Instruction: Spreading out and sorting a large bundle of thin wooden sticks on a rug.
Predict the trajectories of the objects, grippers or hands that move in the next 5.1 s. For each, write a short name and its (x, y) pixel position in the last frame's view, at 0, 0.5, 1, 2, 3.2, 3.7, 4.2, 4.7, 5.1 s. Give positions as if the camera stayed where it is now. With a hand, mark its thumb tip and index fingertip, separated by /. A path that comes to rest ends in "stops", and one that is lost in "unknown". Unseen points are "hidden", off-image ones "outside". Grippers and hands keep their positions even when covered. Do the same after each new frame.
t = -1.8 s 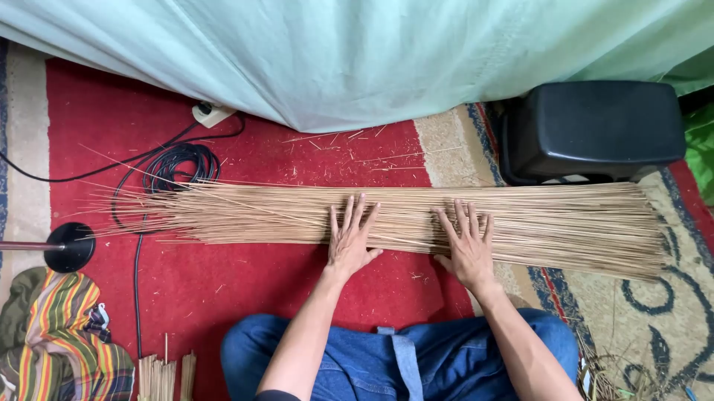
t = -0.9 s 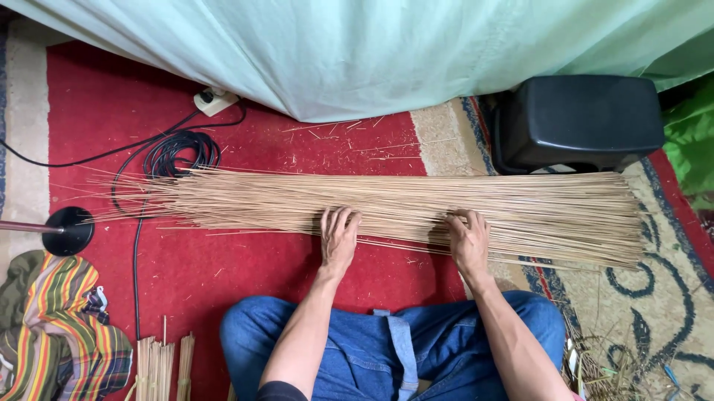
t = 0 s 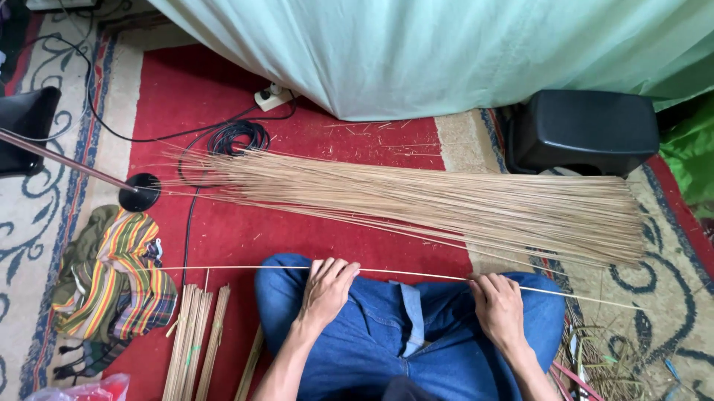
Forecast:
single thin wooden stick: (393, 273) (386, 333) (393, 344) (389, 352) stops
single thin wooden stick: hidden hidden hidden hidden hidden (411, 210) (400, 267) (391, 335) (390, 344)
left hand: (356, 272)/(358, 264) (344, 333)/(346, 328) (339, 343)/(340, 339) (389, 256)/(387, 248) (399, 202)/(399, 199) (388, 203)/(388, 201) (352, 263)/(352, 257) (330, 334)/(330, 330) (342, 349)/(335, 338)
right hand: (471, 283)/(469, 279) (463, 346)/(464, 341) (456, 359)/(460, 350) (454, 270)/(459, 260) (462, 219)/(463, 217) (464, 223)/(466, 221) (477, 277)/(474, 274) (459, 346)/(455, 342) (457, 356)/(454, 352)

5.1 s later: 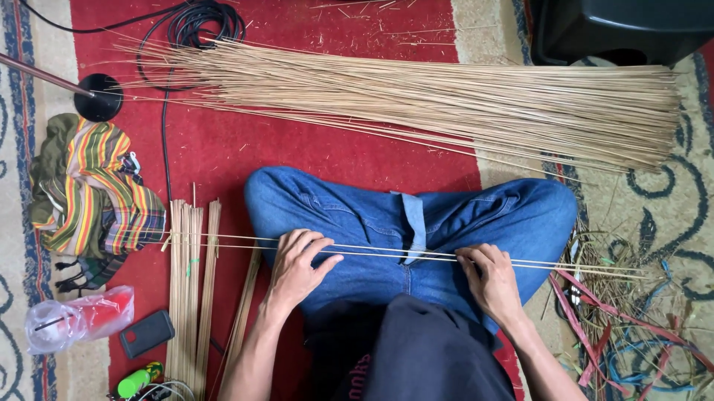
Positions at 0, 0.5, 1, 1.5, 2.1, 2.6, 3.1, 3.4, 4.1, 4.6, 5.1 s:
left hand: (341, 255)/(334, 245) (342, 253)/(336, 244) (376, 154)/(377, 126) (365, 137)/(386, 68) (369, 132)/(380, 107) (390, 156)/(392, 91) (411, 149)/(398, 107) (391, 178)/(399, 118) (379, 159)/(387, 119) (379, 155)/(390, 123) (376, 151)/(389, 83)
right hand: (459, 259)/(456, 256) (461, 256)/(459, 251) (454, 168)/(480, 116) (447, 153)/(457, 76) (449, 151)/(454, 104) (430, 135)/(456, 90) (428, 135)/(449, 107) (435, 196)/(446, 128) (441, 168)/(454, 104) (446, 167)/(458, 104) (441, 166)/(454, 99)

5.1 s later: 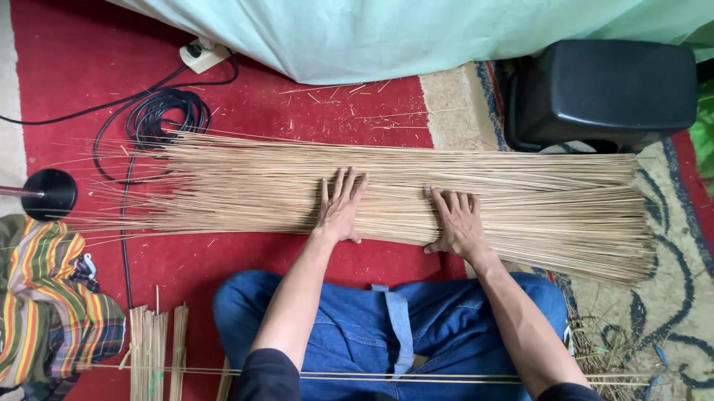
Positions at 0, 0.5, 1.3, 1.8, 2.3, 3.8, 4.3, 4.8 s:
left hand: (357, 243)/(366, 176) (357, 241)/(369, 173) (357, 243)/(369, 176) (393, 208)/(372, 163) (388, 214)/(367, 178) (392, 223)/(378, 191) (393, 209)/(379, 178) (400, 201)/(383, 166)
right hand: (427, 256)/(434, 188) (427, 255)/(430, 190) (426, 210)/(442, 184) (423, 190)/(446, 162) (417, 231)/(447, 187) (407, 224)/(425, 190) (405, 210)/(423, 180) (404, 202)/(426, 168)

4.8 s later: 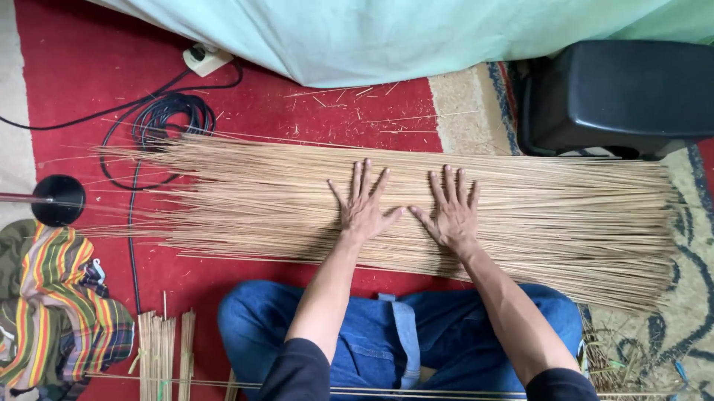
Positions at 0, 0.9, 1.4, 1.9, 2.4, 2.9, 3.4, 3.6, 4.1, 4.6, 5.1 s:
left hand: (404, 208)/(387, 170) (400, 212)/(382, 175) (399, 233)/(379, 197) (401, 214)/(382, 179) (395, 210)/(382, 189) (393, 184)/(390, 181) (386, 154)/(384, 152) (380, 133)/(369, 124) (368, 167)/(367, 163) (382, 245)/(362, 211) (391, 278)/(377, 223)
right hand: (409, 208)/(432, 173) (404, 214)/(427, 176) (406, 236)/(426, 195) (401, 220)/(427, 178) (398, 233)/(424, 191) (396, 227)/(423, 187) (397, 224)/(422, 185) (398, 223)/(422, 185) (399, 224)/(421, 187) (418, 245)/(442, 210) (421, 245)/(447, 215)

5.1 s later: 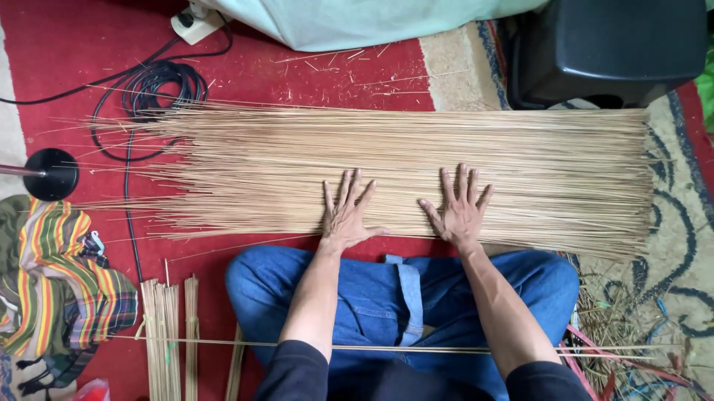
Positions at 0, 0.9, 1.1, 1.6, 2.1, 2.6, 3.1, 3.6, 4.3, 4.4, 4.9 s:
left hand: (391, 234)/(375, 182) (396, 239)/(393, 191) (397, 227)/(391, 183) (397, 227)/(380, 186) (380, 174)/(365, 143) (384, 200)/(366, 167) (384, 184)/(367, 146) (383, 198)/(367, 163) (382, 178)/(363, 151) (381, 182)/(362, 157) (384, 178)/(369, 146)
right hand: (419, 200)/(443, 170) (419, 204)/(439, 171) (417, 200)/(439, 167) (416, 212)/(437, 179) (415, 180)/(440, 148) (415, 208)/(441, 172) (411, 182)/(437, 147) (412, 201)/(436, 166) (422, 176)/(446, 145) stops

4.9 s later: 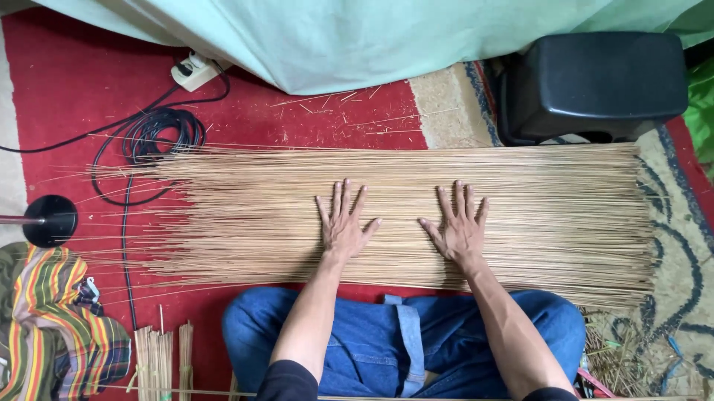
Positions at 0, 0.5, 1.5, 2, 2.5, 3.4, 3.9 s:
left hand: (380, 220)/(365, 188) (383, 236)/(367, 202) (372, 225)/(366, 196) (381, 215)/(367, 181) (382, 231)/(367, 200) (409, 236)/(396, 202) (548, 245)/(547, 203)
right hand: (418, 219)/(439, 188) (420, 234)/(442, 202) (421, 227)/(439, 199) (415, 218)/(443, 181) (421, 231)/(443, 200) (438, 220)/(462, 193) (652, 195)/(685, 196)

